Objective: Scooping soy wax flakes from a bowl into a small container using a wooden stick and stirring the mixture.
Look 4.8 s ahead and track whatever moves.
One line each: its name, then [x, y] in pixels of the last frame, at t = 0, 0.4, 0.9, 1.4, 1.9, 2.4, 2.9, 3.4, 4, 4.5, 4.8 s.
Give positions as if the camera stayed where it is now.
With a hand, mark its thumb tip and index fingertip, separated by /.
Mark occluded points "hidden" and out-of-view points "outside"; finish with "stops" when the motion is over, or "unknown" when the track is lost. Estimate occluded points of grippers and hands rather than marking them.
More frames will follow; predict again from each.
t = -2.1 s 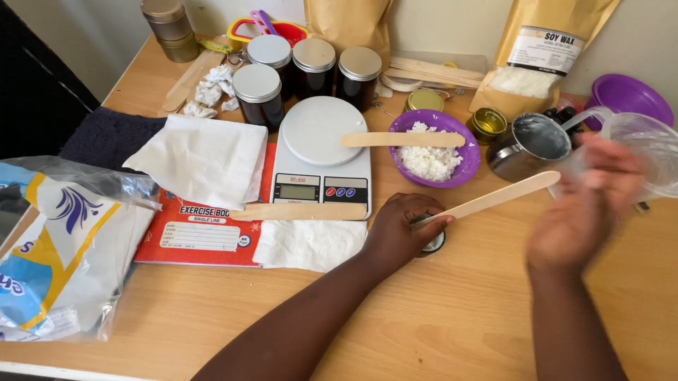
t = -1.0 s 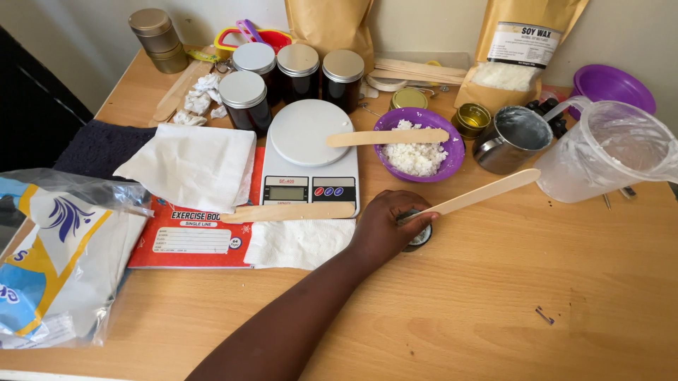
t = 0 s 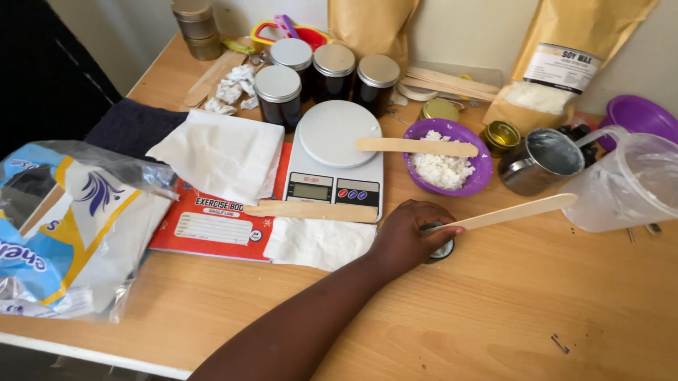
wooden stick: [499, 216] [497, 213] [490, 220] [510, 233] [497, 254] [469, 267] [445, 262] [488, 216] [460, 261] [448, 258] [457, 239]
small black container: [436, 242] [436, 242] [433, 236] [431, 230] [434, 232] [434, 229] [435, 225] [431, 230] [431, 225] stops
left hand: [458, 230]/[453, 227] [460, 228]/[452, 228] [438, 262]/[440, 203] [440, 260]/[436, 216] [441, 259]/[440, 211] [442, 254]/[437, 220] [431, 236]/[436, 224] [436, 252]/[438, 223] [438, 250]/[435, 224] [438, 245]/[442, 218] [439, 242]/[439, 219]

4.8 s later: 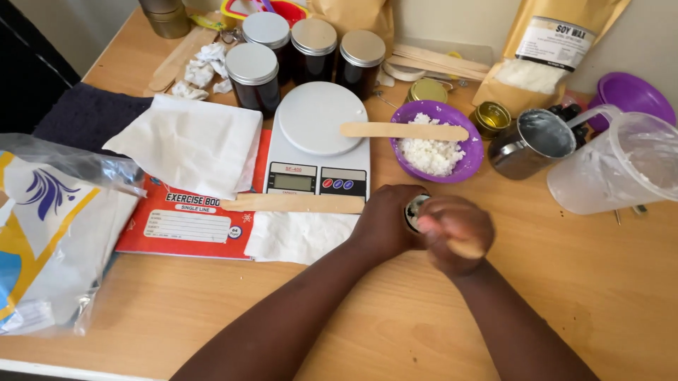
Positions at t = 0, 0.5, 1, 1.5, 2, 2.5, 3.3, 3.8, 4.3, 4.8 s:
wooden stick: [449, 231] [493, 191] [528, 186] [547, 131] [535, 149] [530, 143] [515, 147] [542, 138] [530, 150] [491, 158]
small black container: [420, 214] [424, 216] [432, 195] [455, 108] [441, 105] [445, 117] [443, 116] [443, 106] [446, 116] [447, 108]
left hand: [430, 231]/[430, 208] [427, 240]/[433, 202] [436, 220]/[438, 164] [428, 109]/[474, 87] [407, 115]/[464, 82] [410, 120]/[472, 99] [413, 121]/[475, 94] [422, 120]/[463, 80] [410, 122]/[473, 95] [425, 121]/[468, 89]
right hand: [427, 218]/[436, 233] [514, 165]/[511, 200] [534, 171]/[522, 171] [571, 117]/[557, 127] [538, 131]/[528, 140] [550, 120]/[517, 136] [551, 125]/[517, 132] [551, 128]/[540, 130] [521, 147]/[529, 135] [485, 157]/[480, 137]

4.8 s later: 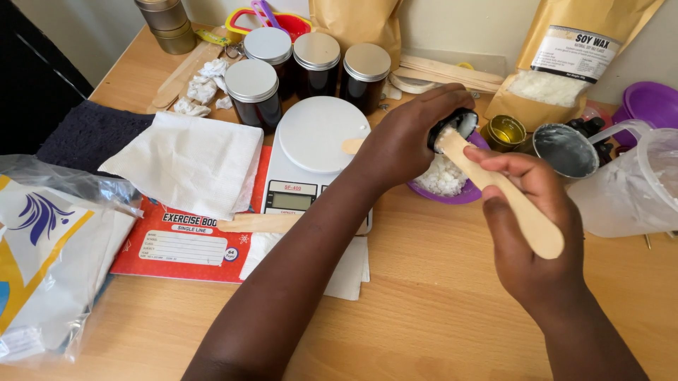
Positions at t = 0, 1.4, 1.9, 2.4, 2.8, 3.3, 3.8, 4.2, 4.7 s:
wooden stick: [498, 190] [555, 174] [537, 166] [568, 165] [550, 178] [571, 159] [564, 171] [560, 175] [558, 198]
small black container: [451, 129] [449, 138] [446, 139] [444, 121] [448, 131] [458, 143] [453, 134] [448, 126] [441, 115]
left hand: [428, 142]/[474, 109] [417, 140]/[474, 116] [408, 139]/[473, 116] [409, 134]/[468, 96] [416, 137]/[474, 108] [426, 141]/[490, 121] [434, 139]/[482, 120] [434, 137]/[491, 119] [418, 145]/[451, 86]
right hand: [491, 189]/[485, 167] [540, 157]/[522, 149] [549, 139]/[527, 146] [570, 149]/[565, 153] [529, 156]/[522, 159] [582, 133]/[548, 149] [553, 149]/[557, 151] [545, 159]/[554, 151] [584, 202]/[563, 189]

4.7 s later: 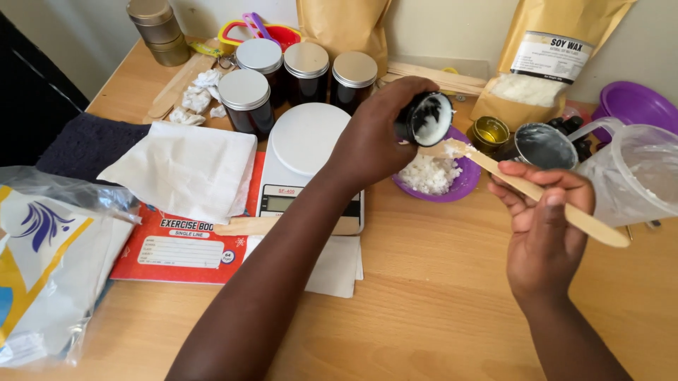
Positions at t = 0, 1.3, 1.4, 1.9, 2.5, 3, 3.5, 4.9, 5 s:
wooden stick: [534, 192] [514, 202] [513, 203] [461, 205] [479, 194] [501, 190] [502, 194] [499, 188] [499, 195]
small black container: [425, 117] [426, 247] stops
wooden stick: [408, 148] [399, 146] [399, 144] [410, 141] [408, 136] [390, 130] [379, 135] [407, 162] [404, 169]
left hand: [405, 146]/[432, 90] [354, 161]/[373, 157] [363, 157]/[381, 151] [393, 150]/[410, 140] [394, 143]/[405, 137] [368, 125]/[378, 121] [357, 150]/[367, 138] [396, 164]/[400, 170] [392, 169]/[397, 177]
right hand: [556, 194]/[539, 183] [518, 212]/[517, 203] [510, 212]/[514, 204] [459, 222]/[448, 213] [476, 211]/[465, 198] [493, 199]/[498, 187] [493, 206]/[500, 199] [501, 198]/[502, 193] [499, 199]/[497, 195]

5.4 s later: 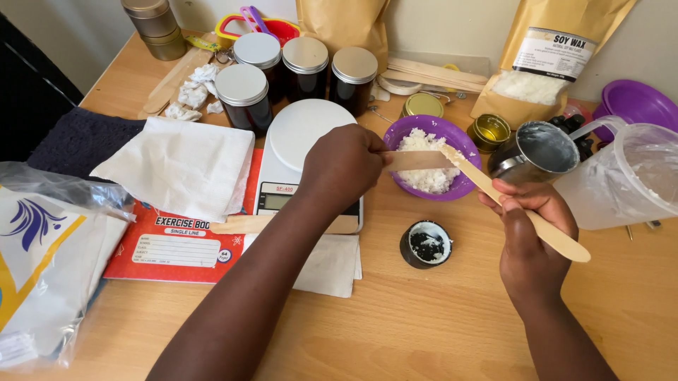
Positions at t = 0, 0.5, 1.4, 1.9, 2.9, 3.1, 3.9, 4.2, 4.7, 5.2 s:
wooden stick: [514, 203] [531, 198] [495, 191] [531, 204] [503, 188] [507, 192] [460, 207] [462, 203] [492, 190] [523, 181]
wooden stick: [397, 161] [399, 160] [391, 151] [396, 152] [403, 158] [395, 150] [386, 131] [388, 132] [370, 127] [406, 158]
left hand: [387, 157]/[387, 164] [387, 159]/[382, 172] [394, 153]/[391, 149] [393, 156]/[391, 152] [400, 165]/[397, 170] [394, 156]/[392, 155] [369, 146]/[381, 147] [382, 144]/[394, 132] [356, 138]/[371, 138] [383, 165]/[397, 166]
right hand: [512, 199]/[503, 204] [536, 195]/[531, 201] [479, 184]/[489, 196] [525, 192]/[521, 190] [504, 183]/[518, 198] [509, 186]/[522, 202] [454, 213]/[449, 200] [459, 208]/[450, 196] [485, 186]/[489, 177] [527, 175]/[536, 176]

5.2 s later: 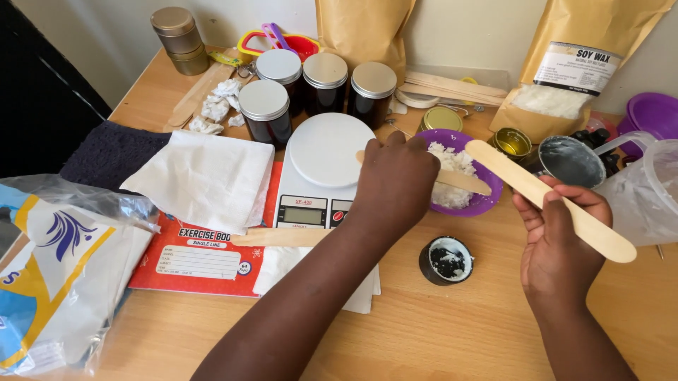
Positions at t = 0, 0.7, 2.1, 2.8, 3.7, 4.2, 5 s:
wooden stick: [549, 199] [570, 211] [564, 188] [561, 186] [577, 199] [573, 199] [522, 247]
wooden stick: [426, 173] [410, 152] [405, 145] [421, 154] [417, 137] [430, 149] [428, 147]
left hand: [402, 179]/[417, 181] [405, 166]/[413, 158] [400, 144]/[408, 139] [427, 151]/[430, 151] [411, 131]/[424, 139] [439, 123]/[442, 123] [456, 295]/[442, 234]
right hand: [553, 193]/[563, 194] [569, 206]/[586, 202] [566, 184]/[576, 183] [574, 182]/[580, 182] [586, 199]/[613, 199] [586, 193]/[607, 196] [542, 232]/[536, 231]

